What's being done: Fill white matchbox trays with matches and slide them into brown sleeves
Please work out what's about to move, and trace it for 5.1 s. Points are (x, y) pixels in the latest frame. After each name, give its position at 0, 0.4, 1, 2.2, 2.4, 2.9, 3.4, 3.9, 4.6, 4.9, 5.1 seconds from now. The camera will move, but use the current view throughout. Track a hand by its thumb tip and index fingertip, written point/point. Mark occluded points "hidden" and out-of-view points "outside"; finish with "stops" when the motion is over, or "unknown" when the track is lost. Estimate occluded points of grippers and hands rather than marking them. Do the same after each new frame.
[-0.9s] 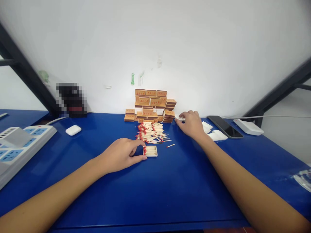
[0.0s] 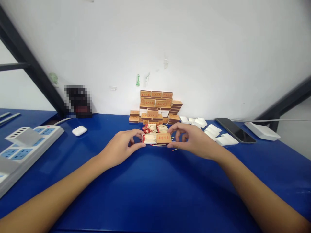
brown matchbox sleeve: (164, 138) (162, 139) (153, 142) (132, 116) stops
white matchbox tray: (184, 120) (184, 120) (184, 120) (184, 120) (184, 120) (184, 120) (182, 120) (169, 136) (156, 156) stops
left hand: (145, 145)/(145, 137) (146, 144)/(146, 136) (150, 146)/(152, 133) (133, 118)/(131, 114) (134, 118)/(132, 115) (135, 126)/(131, 122) (143, 141)/(144, 137) (150, 150)/(151, 143) (151, 163)/(149, 155) stops
right hand: (169, 145)/(170, 134) (165, 147)/(167, 136) (155, 153)/(153, 136) (177, 128)/(175, 130) (179, 127)/(176, 129) (200, 122)/(198, 124) (183, 123)/(183, 123) (178, 140)/(177, 144) (178, 131)/(179, 130) (179, 125)/(177, 125) (184, 124)/(180, 122)

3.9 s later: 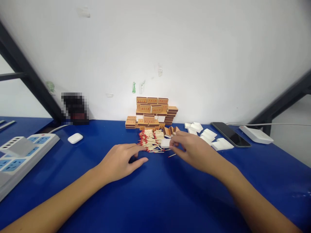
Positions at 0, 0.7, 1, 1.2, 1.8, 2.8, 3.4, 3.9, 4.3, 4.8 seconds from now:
white matchbox tray: (166, 143) (152, 164) (151, 164) (152, 163) (151, 163) stops
brown matchbox sleeve: (172, 131) (174, 132) (175, 129) (177, 127) (179, 124) (170, 125) stops
brown matchbox sleeve: (176, 130) hidden hidden hidden hidden hidden (189, 137) (186, 132) (184, 134) (184, 135)
left hand: (147, 159)/(147, 150) (148, 172)/(145, 163) (147, 171)/(145, 163) (147, 170)/(145, 162) (146, 170)/(144, 162) stops
right hand: (174, 147)/(173, 151) (175, 138)/(176, 136) (176, 132)/(174, 131) (180, 131)/(176, 128) (180, 129)/(182, 126) (172, 128)/(176, 129) (186, 135)/(194, 136) (186, 136)/(190, 133) (188, 136)/(190, 137) (179, 134)/(182, 131)

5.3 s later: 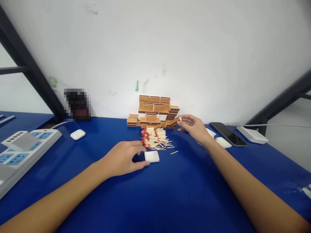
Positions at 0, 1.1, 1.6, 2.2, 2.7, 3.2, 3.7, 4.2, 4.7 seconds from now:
red-tipped match: hidden (170, 146) (169, 147) (170, 149) (155, 159) stops
right hand: (176, 122)/(178, 118) (173, 145)/(172, 144) (171, 147)/(173, 149) (172, 148)/(176, 151) (160, 158)/(164, 161) (163, 150)/(164, 154) (162, 149)/(162, 151) stops

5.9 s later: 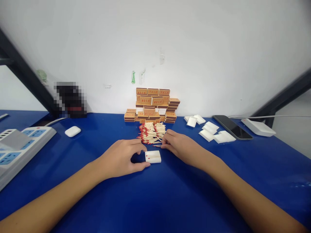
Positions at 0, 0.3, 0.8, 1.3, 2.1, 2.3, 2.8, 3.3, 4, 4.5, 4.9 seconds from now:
small bunch of matches: (158, 146) (158, 146) (156, 147) (159, 147) (153, 156) (152, 155) (153, 157) (153, 159) stops
right hand: (163, 144)/(165, 147) (160, 144)/(161, 143) (161, 145)/(164, 147) (165, 145)/(168, 148) (158, 155)/(159, 157) (156, 153)/(156, 155) (159, 157)/(161, 158) (157, 154)/(157, 158) (158, 157)/(158, 161) (162, 146)/(164, 149) (161, 148)/(162, 153)

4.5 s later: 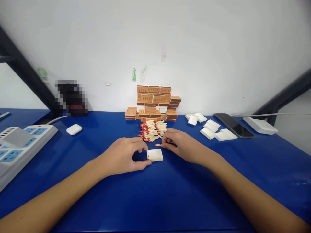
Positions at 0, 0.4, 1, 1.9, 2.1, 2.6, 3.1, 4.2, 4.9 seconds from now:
white matchbox tray: (155, 155) (155, 155) (154, 161) (154, 158) (154, 158) (154, 158) (155, 149) (167, 154) (157, 160)
red-tipped match: hidden hidden hidden hidden (175, 148) (158, 152) hidden hidden hidden
left hand: (148, 162)/(146, 154) (148, 162)/(146, 154) (148, 168)/(146, 160) (148, 165)/(146, 156) (148, 165)/(146, 156) (147, 165)/(146, 157) (148, 156)/(147, 148) (148, 161)/(145, 157) (155, 173)/(152, 154)
right hand: (162, 144)/(165, 147) (161, 146)/(163, 151) (157, 145)/(159, 148) (161, 150)/(163, 153) (174, 142)/(174, 143) (163, 151)/(166, 155) (168, 142)/(167, 144) (169, 137)/(174, 142) (177, 142)/(181, 144)

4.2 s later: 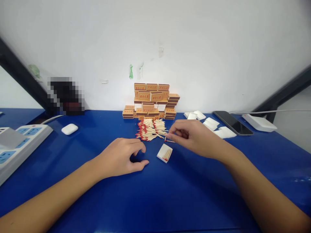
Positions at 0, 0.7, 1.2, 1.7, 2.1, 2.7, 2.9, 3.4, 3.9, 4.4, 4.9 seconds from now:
white matchbox tray: (165, 153) (155, 159) (154, 156) (153, 154) stops
red-tipped match: (170, 141) (170, 141) (154, 154) hidden hidden hidden hidden hidden hidden hidden hidden
red-tipped match: (165, 138) (165, 138) (165, 138) (165, 138) (165, 137) (154, 153) (154, 155) (154, 155) hidden hidden hidden
red-tipped match: (170, 134) (170, 134) (170, 134) (170, 134) (170, 134) (170, 134) (170, 135) (170, 137) (170, 138) (160, 136) hidden
left hand: (146, 160)/(143, 156) (153, 173)/(150, 153) (148, 164)/(148, 155) (146, 159)/(149, 151) (146, 160)/(148, 151) (147, 160)/(146, 154) (147, 160)/(146, 152) stops
right hand: (167, 136)/(172, 141) (176, 141)/(179, 142) (162, 152)/(165, 157) (172, 136)/(169, 138) (167, 136)/(166, 139) (156, 150)/(156, 153) (161, 147)/(159, 150) (162, 143)/(162, 147) (175, 135)/(177, 140) (163, 141)/(164, 144) (166, 136)/(166, 138)

